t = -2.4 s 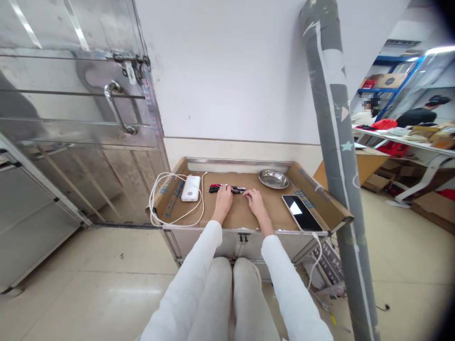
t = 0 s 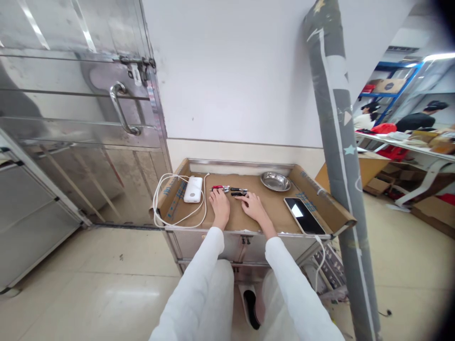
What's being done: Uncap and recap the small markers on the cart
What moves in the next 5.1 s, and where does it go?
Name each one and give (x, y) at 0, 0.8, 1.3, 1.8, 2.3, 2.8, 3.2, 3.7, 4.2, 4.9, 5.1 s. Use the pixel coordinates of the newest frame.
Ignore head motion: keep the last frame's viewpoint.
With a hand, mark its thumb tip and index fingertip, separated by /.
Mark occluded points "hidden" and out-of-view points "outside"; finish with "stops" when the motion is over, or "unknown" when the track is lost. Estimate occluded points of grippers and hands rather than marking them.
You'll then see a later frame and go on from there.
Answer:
left hand: (221, 195)/(221, 192) (242, 198)/(243, 195) (237, 191)/(236, 188) (235, 190)/(235, 189) (240, 197)/(241, 197) (236, 199)/(239, 199) (234, 199)/(238, 199) (238, 200)/(238, 201) (236, 199)/(236, 199) (227, 196)/(228, 185) (227, 196)/(226, 186)
right hand: (244, 202)/(236, 198) (246, 199)/(242, 195) (247, 199)/(241, 195) (245, 198)/(241, 196) (255, 193)/(250, 192) (244, 198)/(240, 197) (242, 202)/(239, 200) (246, 201)/(240, 201) (250, 200)/(245, 201) stops

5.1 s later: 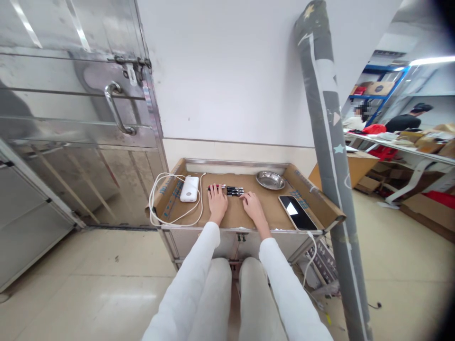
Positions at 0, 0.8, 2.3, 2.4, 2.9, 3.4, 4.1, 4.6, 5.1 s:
black marker: (216, 190) (236, 190) (236, 191) (236, 192) stops
left hand: (223, 195)/(223, 185) (235, 194)/(236, 193) (230, 193)/(233, 191) (232, 194)/(235, 193) (234, 200)/(238, 200) (232, 200)/(235, 198) stops
right hand: (246, 199)/(240, 199) (244, 198)/(239, 185) (247, 195)/(242, 194) (247, 195)/(243, 193) (246, 195)/(242, 194) (241, 199)/(238, 199) (246, 196)/(245, 193) (245, 197)/(244, 194) (248, 198)/(249, 198)

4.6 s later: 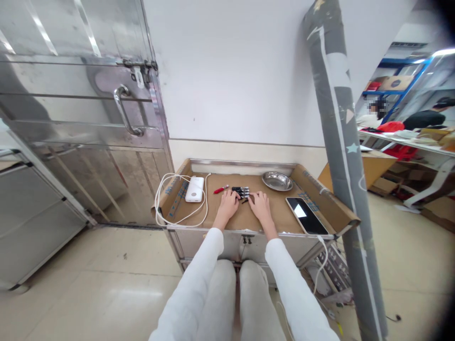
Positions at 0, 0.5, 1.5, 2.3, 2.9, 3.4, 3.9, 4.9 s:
right hand: (250, 198)/(250, 195) (253, 199)/(255, 199) (257, 200)/(257, 202) (253, 200)/(255, 202) (253, 199)/(253, 202) (254, 200)/(255, 201) (259, 200)/(259, 200) (255, 200)/(251, 200)

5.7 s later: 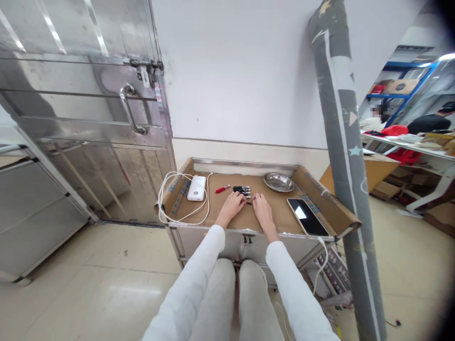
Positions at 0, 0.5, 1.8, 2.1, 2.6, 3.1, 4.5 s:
red marker: (223, 189) (223, 189) (243, 193) (245, 194) (245, 196) (241, 197) hidden
left hand: (244, 202)/(245, 202) (228, 193)/(228, 189) (245, 196)/(245, 190) (243, 193)/(242, 187) (241, 194)/(242, 192) (247, 201)/(246, 203) (232, 192)/(233, 191)
right hand: (254, 200)/(254, 200) (254, 196)/(250, 196) (251, 197)/(247, 194) (250, 199)/(246, 196) (251, 200)/(244, 196) (252, 199)/(245, 198) (253, 198)/(250, 196)

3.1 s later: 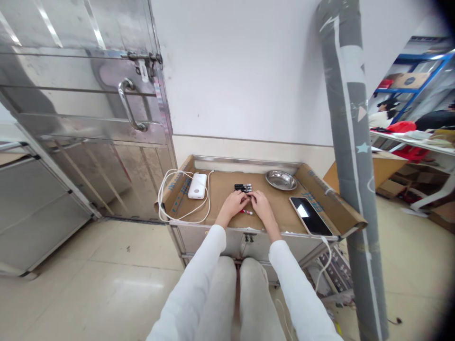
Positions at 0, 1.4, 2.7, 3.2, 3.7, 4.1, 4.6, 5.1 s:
red marker: (242, 195) hidden (225, 188) stops
black marker: hidden (242, 194) (248, 194) (245, 195) (245, 194) (246, 192) (245, 193) (224, 193)
left hand: (248, 199)/(247, 201) (233, 190)/(234, 189) (247, 200)/(249, 200) (240, 198)/(242, 198) (242, 199)/(245, 199) (242, 199)/(246, 193) (244, 196)/(244, 194) (227, 192)/(230, 191)
right hand: (253, 197)/(247, 196) (255, 196)/(251, 194) (257, 197)/(253, 195) (252, 198)/(250, 198) (248, 198)/(246, 199) (252, 195)/(249, 196) (251, 196)/(248, 194) (252, 197)/(247, 185)

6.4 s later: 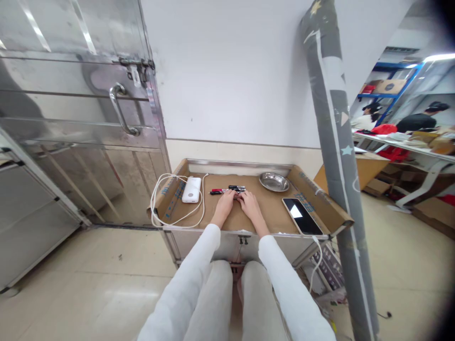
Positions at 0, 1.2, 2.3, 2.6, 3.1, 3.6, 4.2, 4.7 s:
left hand: (234, 197)/(238, 197) (232, 198)/(239, 192) (234, 196)/(237, 196) (231, 194)/(232, 193) (224, 196)/(225, 193) (232, 193)/(233, 192) (234, 194)/(235, 194) (234, 194)/(235, 195)
right hand: (240, 198)/(238, 199) (240, 197)/(237, 199) (245, 195)/(239, 192) (240, 200)/(235, 185) (245, 196)/(241, 191) (246, 196)/(242, 190) (239, 195)/(241, 194) (245, 196)/(244, 197)

